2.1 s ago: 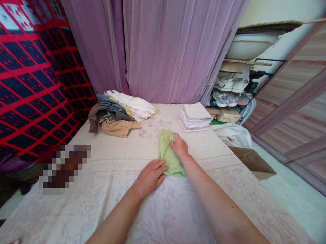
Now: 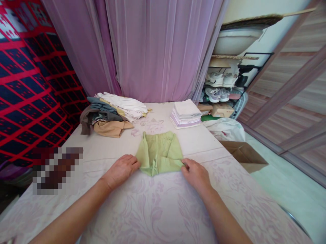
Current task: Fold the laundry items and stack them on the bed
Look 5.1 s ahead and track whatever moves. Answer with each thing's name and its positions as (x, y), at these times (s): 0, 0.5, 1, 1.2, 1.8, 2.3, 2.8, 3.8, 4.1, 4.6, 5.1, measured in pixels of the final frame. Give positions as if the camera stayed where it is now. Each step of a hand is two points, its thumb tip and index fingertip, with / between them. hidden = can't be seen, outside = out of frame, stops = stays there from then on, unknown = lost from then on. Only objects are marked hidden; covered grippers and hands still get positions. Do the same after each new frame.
light green shorts: (159, 153) (157, 154) (153, 155) (154, 159) (150, 150) (143, 145) (149, 151) (150, 152) (150, 150) (150, 148) (149, 147)
left hand: (136, 166)/(138, 170) (144, 161)/(138, 143) (122, 161)/(122, 143) (121, 158)/(116, 146) (123, 146)/(122, 147) (150, 172)/(151, 159) (150, 178)/(153, 168) (152, 181)/(153, 177) (151, 181)/(153, 176) (142, 171)/(142, 173) (140, 160)/(133, 165)
right hand: (185, 166)/(182, 163) (173, 160)/(172, 154) (176, 160)/(177, 168) (182, 150)/(181, 155) (169, 132)/(169, 132) (159, 163)/(157, 151) (178, 152)/(175, 150) (168, 183)/(157, 169) (169, 175)/(159, 170) (163, 159)/(162, 163) (160, 152)/(163, 156)

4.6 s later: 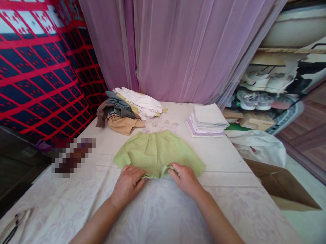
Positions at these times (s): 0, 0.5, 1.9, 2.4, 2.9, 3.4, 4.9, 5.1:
light green shorts: (158, 153) (158, 151) (156, 153) (156, 154) (156, 153) (172, 155) (177, 153) (179, 154)
left hand: (146, 177)/(145, 178) (145, 163)/(138, 167) (133, 174)/(129, 172) (112, 182)/(118, 179) (106, 165)/(108, 167) (156, 141)/(158, 140) (163, 171)/(167, 171) (165, 172)/(169, 172)
right hand: (170, 169)/(168, 172) (169, 159)/(171, 163) (159, 176)/(156, 173) (157, 176)/(157, 174) (156, 177)/(154, 173) (159, 179)/(158, 167) (202, 159)/(200, 156) (207, 160)/(204, 159)

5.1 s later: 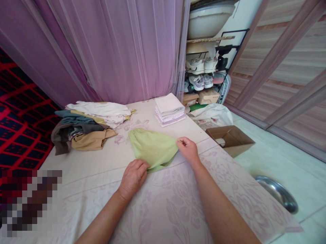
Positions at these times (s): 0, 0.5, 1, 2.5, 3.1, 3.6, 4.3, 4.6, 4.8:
light green shorts: (153, 148) (153, 149) (153, 151) (146, 148) (145, 146) (148, 146) stops
left hand: (145, 169)/(149, 168) (142, 163)/(143, 161) (139, 139)/(129, 132) (148, 165)/(152, 160) (152, 162)/(155, 157) (146, 164)/(152, 160) (141, 159)/(143, 157) (138, 162)/(144, 163) (142, 166)/(148, 165)
right hand: (177, 143)/(175, 143) (175, 148)/(176, 147) (174, 147)/(174, 142) (172, 147)/(169, 145) (169, 149)/(169, 151) (171, 146)/(172, 145) stops

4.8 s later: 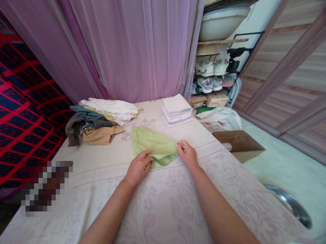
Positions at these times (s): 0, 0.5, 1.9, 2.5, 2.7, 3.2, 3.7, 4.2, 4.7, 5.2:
light green shorts: (154, 145) (154, 146) (155, 146) (154, 147) (153, 148) (152, 151) stops
left hand: (148, 163)/(154, 162) (151, 163)/(152, 157) (147, 161)/(152, 161) (147, 177)/(146, 178) (143, 179)/(143, 182) (145, 173)/(142, 172) (143, 170)/(147, 163) (141, 162)/(143, 158) (147, 178)/(150, 175) (140, 178)/(136, 185)

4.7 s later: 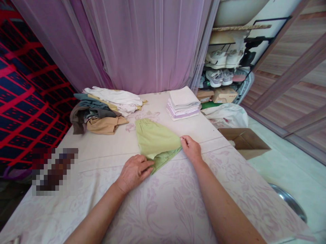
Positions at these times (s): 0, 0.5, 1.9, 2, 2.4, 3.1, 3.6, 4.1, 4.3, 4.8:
left hand: (150, 168)/(153, 166) (144, 168)/(139, 174) (142, 166)/(145, 166) (141, 165)/(143, 166) (145, 174)/(142, 174) (142, 167)/(142, 172) (144, 176)/(146, 168) (140, 164)/(143, 163) (139, 165)/(144, 158) (145, 172)/(149, 168)
right hand: (182, 139)/(180, 139) (181, 139)/(180, 140) (180, 140)/(180, 139) (181, 140)/(180, 139) (179, 141)/(180, 142) (181, 140)/(182, 145) (181, 148)/(177, 138) (177, 149)/(174, 138) (179, 145)/(175, 136) (181, 145)/(178, 135)

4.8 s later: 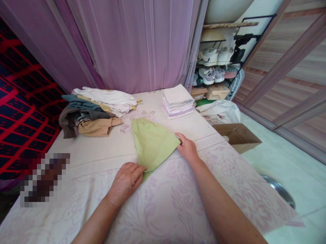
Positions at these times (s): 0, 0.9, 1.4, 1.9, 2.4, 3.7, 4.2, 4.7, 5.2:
light green shorts: (152, 144) (152, 148) (151, 147) (154, 142) (147, 145) (141, 149) (147, 145) (148, 146) (143, 149)
left hand: (142, 173)/(147, 169) (136, 127)/(133, 124) (136, 126)/(133, 126) (123, 140)/(123, 132) (121, 142)/(115, 134) (117, 155)/(114, 149) (148, 148)/(146, 140) (151, 148)/(148, 137) (140, 127)/(139, 127)
right hand: (178, 144)/(175, 134) (174, 142)/(173, 138) (175, 143)/(177, 143) (172, 119)/(170, 113) (175, 140)/(174, 142) (175, 139)/(174, 135) (171, 145)/(170, 148) (177, 149)/(177, 154) (175, 146)/(176, 153)

